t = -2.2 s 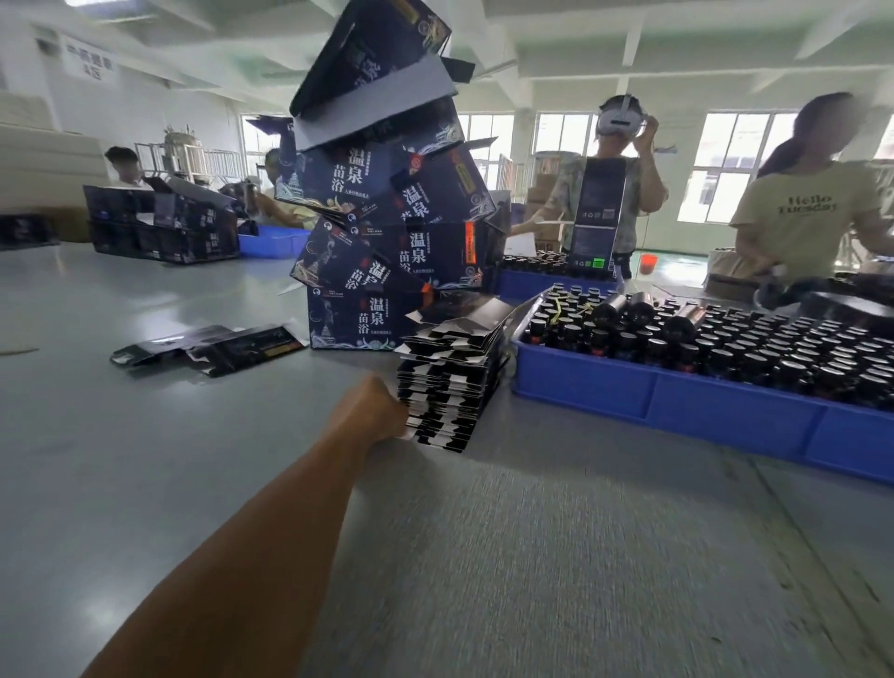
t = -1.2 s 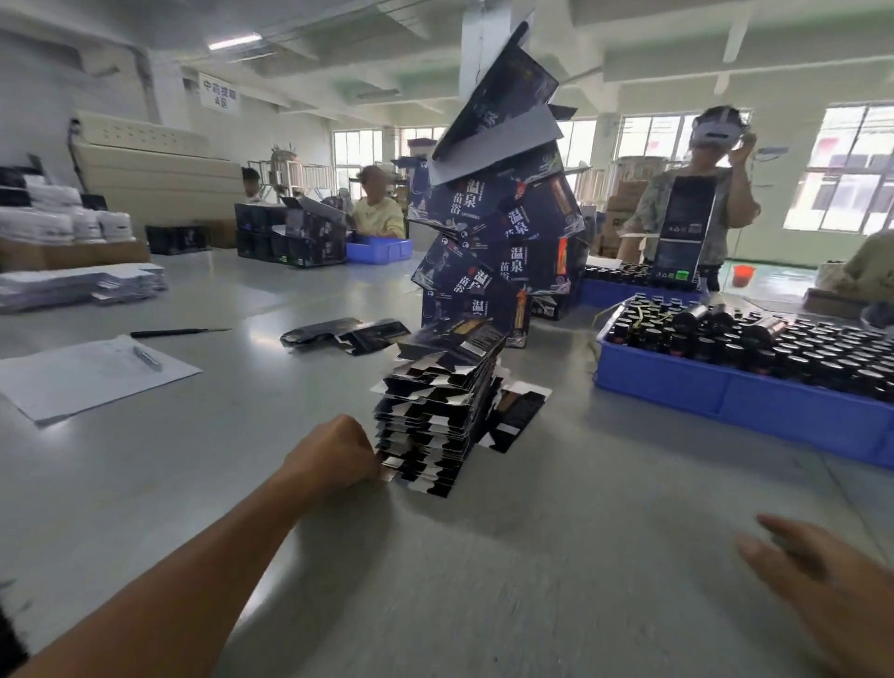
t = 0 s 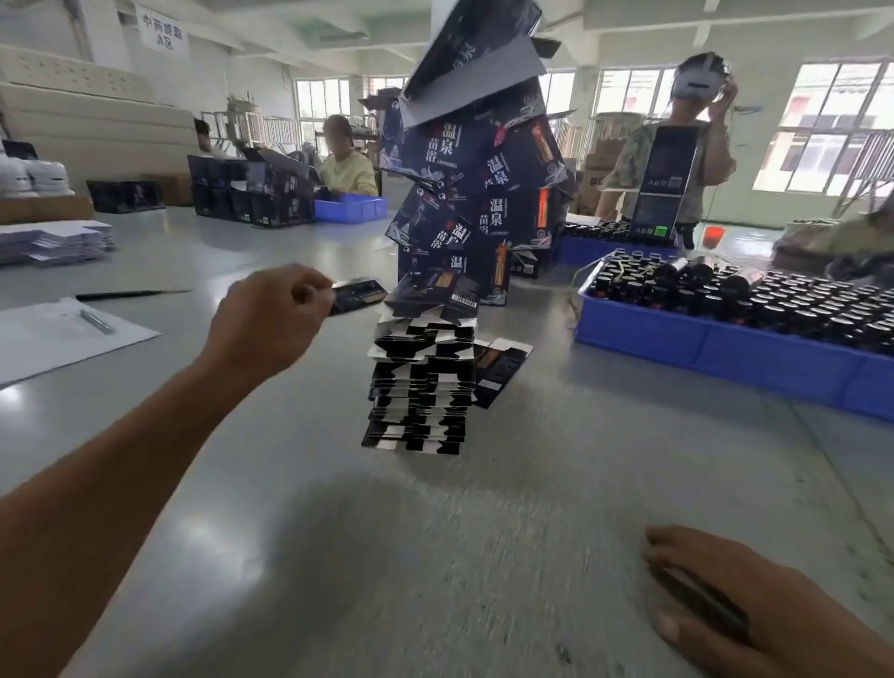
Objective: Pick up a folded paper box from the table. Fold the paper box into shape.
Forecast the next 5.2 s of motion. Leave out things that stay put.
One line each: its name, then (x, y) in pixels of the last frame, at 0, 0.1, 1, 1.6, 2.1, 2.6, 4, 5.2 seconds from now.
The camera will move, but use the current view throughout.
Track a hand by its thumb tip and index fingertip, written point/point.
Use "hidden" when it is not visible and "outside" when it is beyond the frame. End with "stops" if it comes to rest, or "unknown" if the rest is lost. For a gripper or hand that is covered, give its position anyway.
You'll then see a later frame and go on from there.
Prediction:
stack of flat dark paper boxes: (423, 369) (423, 369) (422, 370) (403, 357) (409, 359) (412, 347) (431, 355) (431, 355)
small dark printed paper box: (499, 370) (499, 370) (494, 350) (541, 380) (583, 408) (708, 514) (763, 580) (840, 530)
left hand: (324, 290)/(327, 286) (363, 247)/(365, 252) (374, 422)/(380, 428) (381, 432)/(386, 428) (398, 437)/(401, 434) (498, 448)/(491, 442) outside/(746, 491) outside/(788, 409)
right hand: (670, 627)/(620, 539) (683, 599)/(654, 574) (480, 333)/(463, 361) (464, 377)/(462, 379) (612, 430)/(620, 441) (794, 560)/(764, 525) outside/(887, 552) outside

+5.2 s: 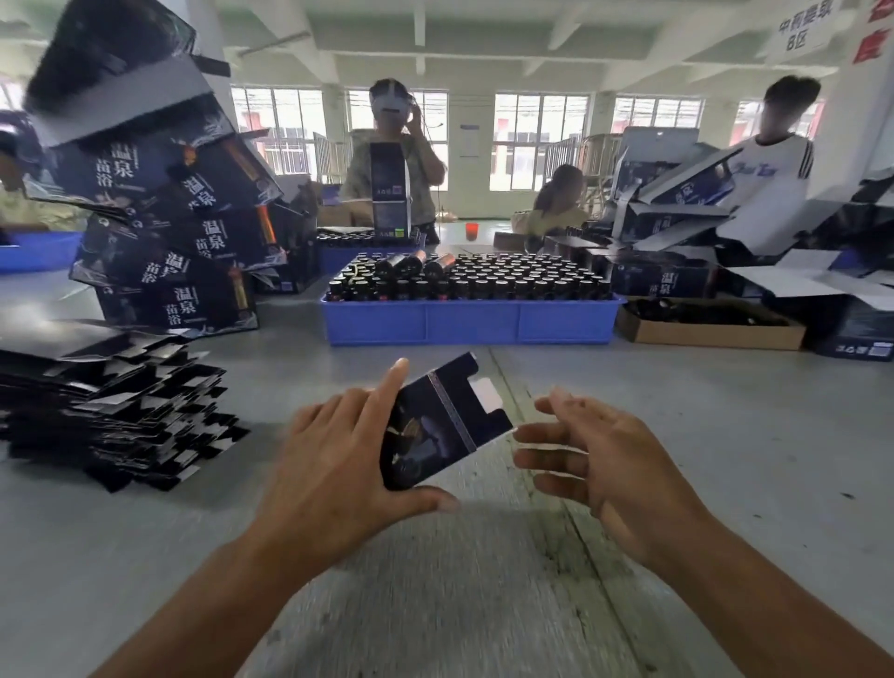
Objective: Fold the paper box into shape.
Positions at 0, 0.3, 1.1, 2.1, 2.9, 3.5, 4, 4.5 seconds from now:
small dark printed paper box: (419, 431) (430, 453) (456, 451) (450, 447) (437, 441) (450, 440) (443, 434) (457, 442)
left hand: (465, 509)/(401, 356) (473, 506)/(430, 391) (456, 511)/(495, 416) (439, 502)/(468, 430) (424, 497)/(461, 410) (437, 498)/(477, 414) (448, 489)/(472, 409) (469, 496)/(447, 374)
right hand: (551, 389)/(529, 404) (522, 419)/(515, 410) (512, 438)/(496, 399) (501, 439)/(496, 396) (467, 535)/(471, 385) (485, 466)/(489, 415) (483, 460)/(489, 417) (490, 443)/(489, 421)

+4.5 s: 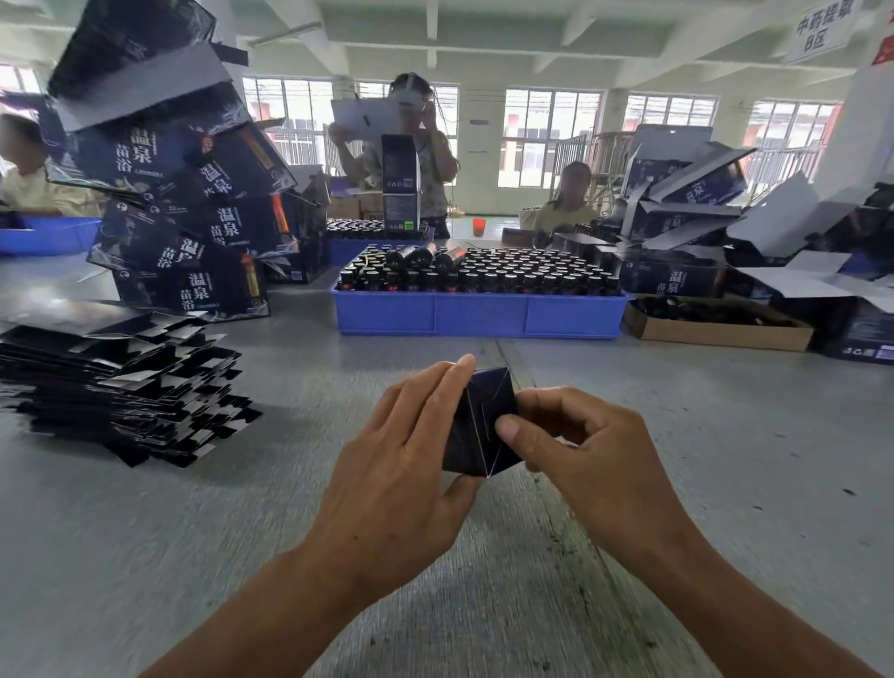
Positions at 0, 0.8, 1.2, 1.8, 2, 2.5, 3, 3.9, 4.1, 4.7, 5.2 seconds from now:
small dark printed paper box: (471, 422) (476, 427) (475, 423) (480, 422) (476, 434) (482, 446) (479, 452) (481, 462) stops
left hand: (481, 475)/(462, 357) (512, 487)/(476, 375) (502, 473)/(474, 366) (449, 403)/(422, 351) (461, 426)/(455, 377) (463, 427)/(439, 373) (453, 424)/(460, 376) (451, 414)/(462, 382) (446, 400)/(462, 380) (441, 395)/(444, 339) (445, 412)/(460, 382)
right hand: (503, 424)/(503, 403) (509, 422)/(508, 410) (488, 436)/(499, 386) (485, 498)/(485, 439) (485, 467)/(492, 412) (512, 440)/(517, 380) (525, 415)/(507, 367) (544, 390)/(521, 361) (542, 391)/(519, 367) (540, 403)/(521, 369) (532, 411)/(517, 378)

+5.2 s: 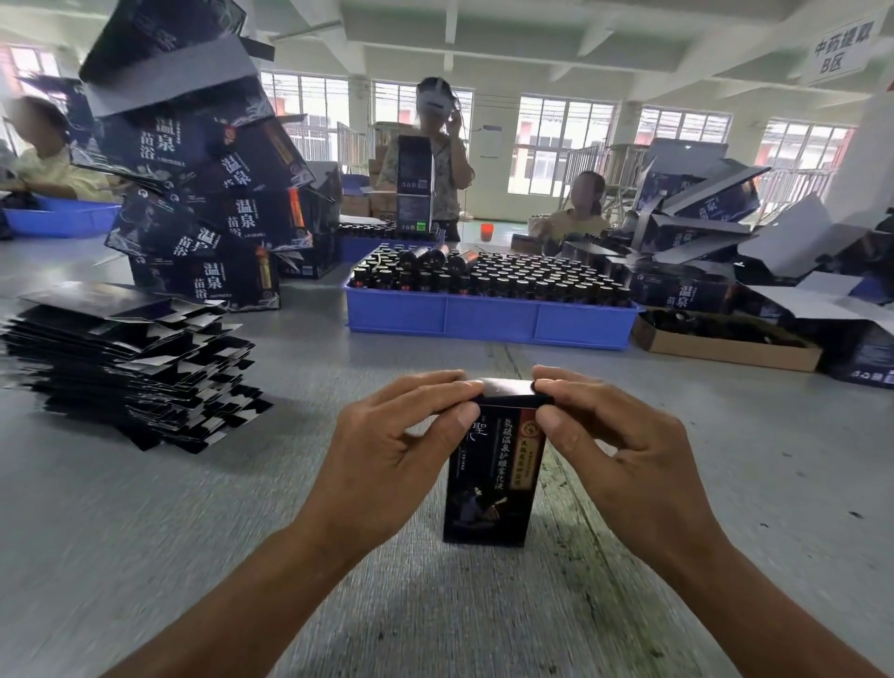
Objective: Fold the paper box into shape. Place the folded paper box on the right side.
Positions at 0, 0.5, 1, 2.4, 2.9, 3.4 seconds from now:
small dark printed paper box: (494, 464) (495, 462) (498, 457) (777, 434) hidden hidden
left hand: (463, 412)/(479, 383) (465, 407)/(475, 386) (490, 459)/(469, 363) (458, 471)/(447, 414) unknown
right hand: (550, 416)/(537, 382) (546, 411)/(533, 395) (546, 411)/(532, 385) (777, 449)/(821, 453) unknown

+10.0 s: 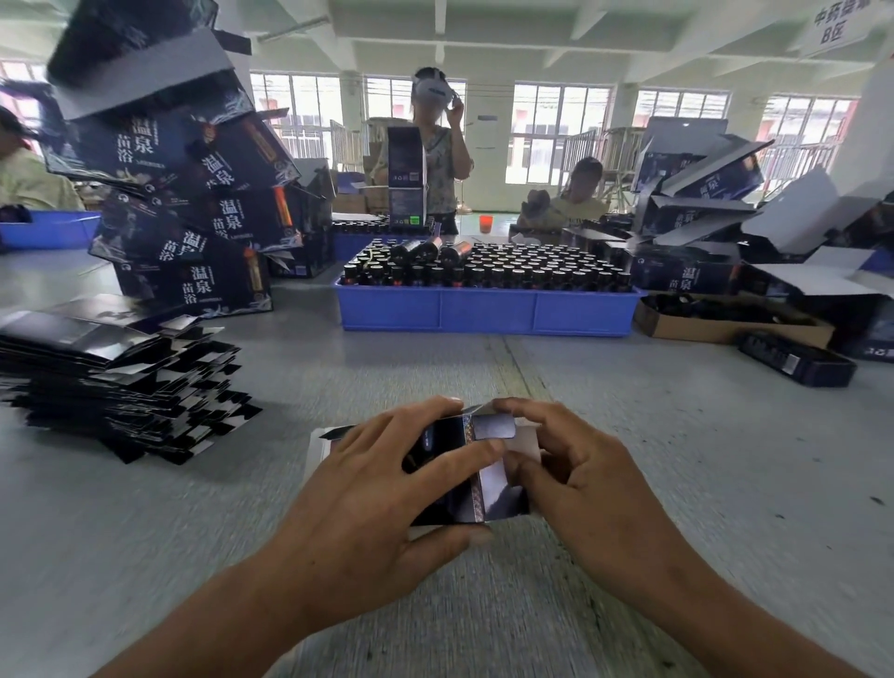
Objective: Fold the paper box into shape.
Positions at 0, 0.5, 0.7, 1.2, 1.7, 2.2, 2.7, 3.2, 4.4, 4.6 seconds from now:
small dark printed paper box: (436, 464) (441, 444) (446, 443) (457, 439) (455, 441) (442, 434) (445, 437) (443, 429) (455, 446) (457, 447)
left hand: (483, 531)/(489, 436) (463, 500)/(466, 413) (451, 501)/(461, 416) (456, 490)/(472, 426) (467, 486)/(467, 430) (442, 495)/(467, 412) (443, 493)/(471, 420) (450, 478)/(465, 415) (480, 508)/(464, 390) (486, 513)/(467, 394)
right hand: (503, 453)/(483, 407) (500, 445)/(502, 388) (497, 443)/(510, 378) (498, 447)/(509, 374) (508, 443)/(489, 405) (490, 453)/(476, 394) (485, 465)/(484, 409) (483, 465)/(496, 403) (499, 452)/(492, 433) (500, 453)/(494, 432)

